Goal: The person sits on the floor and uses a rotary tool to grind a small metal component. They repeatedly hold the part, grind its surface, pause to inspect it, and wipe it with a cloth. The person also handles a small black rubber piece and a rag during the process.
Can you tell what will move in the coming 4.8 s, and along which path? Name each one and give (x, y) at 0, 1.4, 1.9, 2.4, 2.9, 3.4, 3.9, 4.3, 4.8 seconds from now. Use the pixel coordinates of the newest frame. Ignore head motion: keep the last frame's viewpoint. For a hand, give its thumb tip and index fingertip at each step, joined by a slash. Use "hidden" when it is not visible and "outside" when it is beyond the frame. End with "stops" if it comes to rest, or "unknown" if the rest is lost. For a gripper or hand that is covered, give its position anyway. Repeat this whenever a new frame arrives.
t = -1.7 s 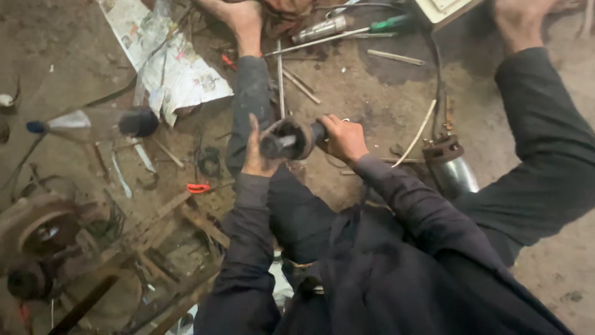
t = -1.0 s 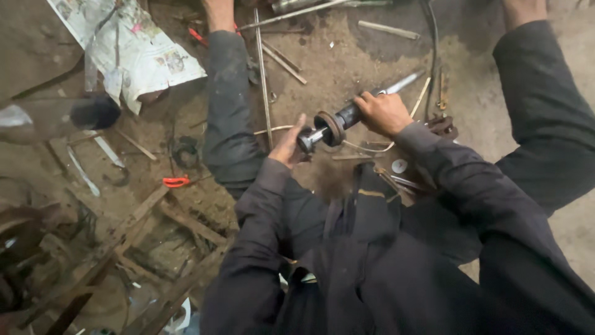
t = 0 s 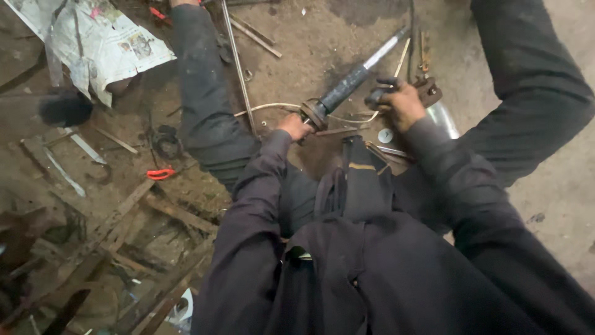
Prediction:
metal rotor shaft with dark body and flange: (344, 88) (321, 81) (321, 85) (323, 84) (327, 78) (320, 78) (325, 71) (331, 71) (331, 76)
small black piece of sandpaper: (379, 96) (350, 72) (336, 75) (337, 59) (314, 95) (331, 56) (316, 87) (335, 61) (338, 64)
left hand: (317, 128)/(306, 126) (314, 130)/(300, 130) (315, 132)/(301, 132) (315, 132)/(303, 133) (312, 130)/(304, 132) (314, 118)/(300, 117) (312, 113)/(301, 112) (320, 110)/(306, 111) (329, 110)/(318, 113)
right hand: (378, 94)/(377, 77) (343, 71)/(349, 65) (330, 93)/(323, 72) (335, 91)/(323, 59) (327, 104)/(304, 85) (332, 90)/(316, 63) (327, 91)/(302, 73) (336, 92)/(316, 66) (343, 95)/(322, 65)

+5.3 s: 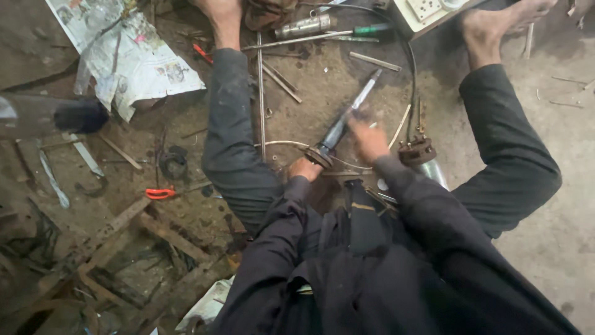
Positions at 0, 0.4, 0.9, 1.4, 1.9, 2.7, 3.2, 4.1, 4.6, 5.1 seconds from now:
small black piece of sandpaper: (356, 115) (358, 109) (332, 136) (343, 114) (339, 115) (336, 133) (359, 110) (350, 113) (366, 104) (453, 102)
left hand: (328, 160)/(315, 159) (323, 159)/(313, 160) (327, 154)/(320, 154) (323, 148)/(318, 147) (324, 146)/(317, 147) (328, 154)/(317, 151) (325, 157)/(315, 157) (308, 150)/(302, 145) (300, 133)/(288, 124) outside
right hand: (348, 142)/(342, 120) (344, 138)/(345, 103) (343, 151)/(323, 130) (345, 142)/(334, 112) (342, 143)/(322, 113) (347, 142)/(327, 122) (351, 144)/(339, 109) (335, 141)/(321, 107) (366, 96)/(361, 93) (448, 90)/(448, 87)

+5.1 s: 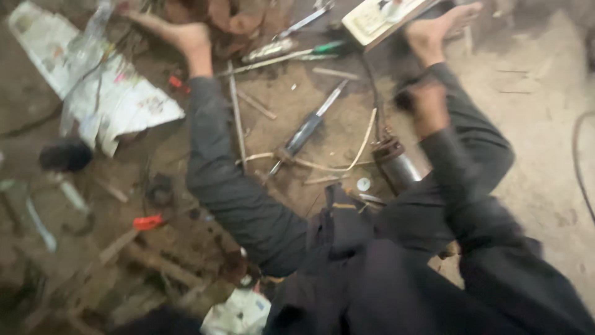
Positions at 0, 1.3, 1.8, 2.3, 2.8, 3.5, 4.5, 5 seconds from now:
small black piece of sandpaper: (405, 98) (336, 143) (334, 69) outside (327, 124) (304, 136) (314, 122) (324, 136)
left hand: (172, 4)/outside outside outside (190, 31)/(162, 11) (283, 165)/(270, 162) (295, 163)/(288, 164) (290, 167)/(280, 168) (288, 171)/(279, 168)
right hand: (399, 87)/(398, 85) (327, 140)/(323, 134) unknown

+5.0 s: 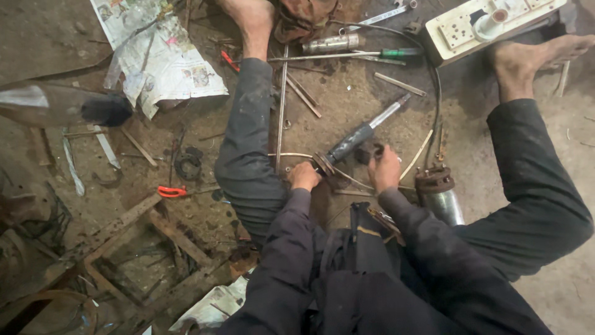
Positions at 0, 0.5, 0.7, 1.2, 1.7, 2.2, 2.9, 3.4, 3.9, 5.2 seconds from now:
small black piece of sandpaper: (369, 153) (373, 154) (369, 151) (369, 139) (357, 134) (356, 132) (341, 143) (339, 143) (363, 126) (358, 130)
left hand: (320, 175)/(311, 170) (321, 173)/(312, 169) (325, 171)/(317, 167) (329, 163)/(320, 160) (327, 161)/(323, 158) (329, 159)/(326, 156) (320, 158)/(315, 158) (328, 160)/(322, 156) (313, 154)/(312, 155) (318, 157)/(315, 156)
right hand: (365, 154)/(371, 140) (361, 147)/(373, 139) (361, 152)/(378, 136) (358, 130)/(364, 125) (343, 161)/(347, 129) (355, 158)/(347, 126) (346, 163)/(338, 135) (344, 163)/(334, 132) (350, 158)/(346, 121) (348, 163)/(346, 124)

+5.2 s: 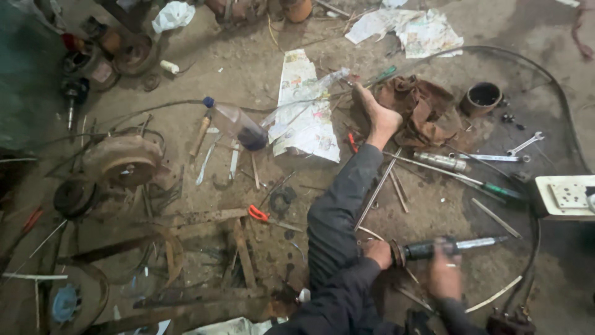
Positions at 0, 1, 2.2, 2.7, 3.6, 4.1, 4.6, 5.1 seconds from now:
small black piece of sandpaper: (444, 246) (415, 252) (423, 251) (460, 251) (435, 251) (452, 248) (443, 254) (423, 257)
left hand: (395, 252)/(391, 250) (393, 254)/(392, 251) (393, 256)/(389, 253) (390, 248)/(389, 246) (397, 241)/(383, 239) (398, 237)/(379, 235) (378, 236)/(379, 247) (378, 241)/(384, 256)
right hand: (422, 272)/(433, 235) (425, 272)/(419, 237) (423, 267)/(420, 234) (427, 270)/(463, 241) (411, 270)/(423, 239) (420, 269)/(423, 252) (416, 276)/(432, 240) (405, 282)/(420, 245)

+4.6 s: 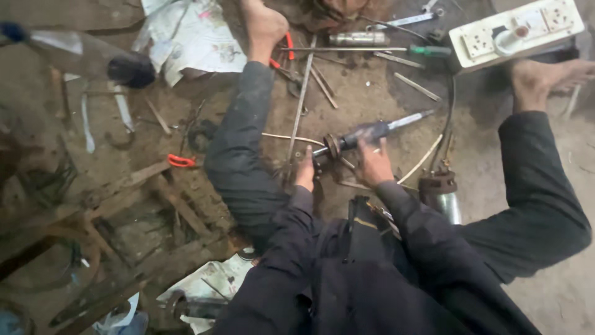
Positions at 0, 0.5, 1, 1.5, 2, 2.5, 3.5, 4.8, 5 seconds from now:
metal rotor shaft with dark body and flange: (363, 136) (366, 141) (368, 149) (371, 157) (371, 148) (370, 148) (366, 144) (361, 150) (364, 149)
small black piece of sandpaper: (371, 135) (354, 145) (373, 145) (387, 147) (375, 144) (374, 149) (386, 136) (393, 144) (403, 145)
left hand: (309, 138)/(315, 148) (312, 142)/(322, 154) (316, 152)/(321, 158) (329, 159)/(317, 162) (330, 148)/(323, 152) (331, 149)/(328, 154) (330, 142)/(324, 146) (324, 149)/(318, 153) (323, 148)/(317, 151)
right hand: (351, 163)/(358, 125) (342, 173)/(349, 134) (356, 166)/(356, 128) (358, 177)/(374, 138) (352, 163)/(380, 125) (361, 161)/(381, 124) (356, 157)/(383, 123) (374, 153)/(393, 129) (381, 155)/(403, 128)

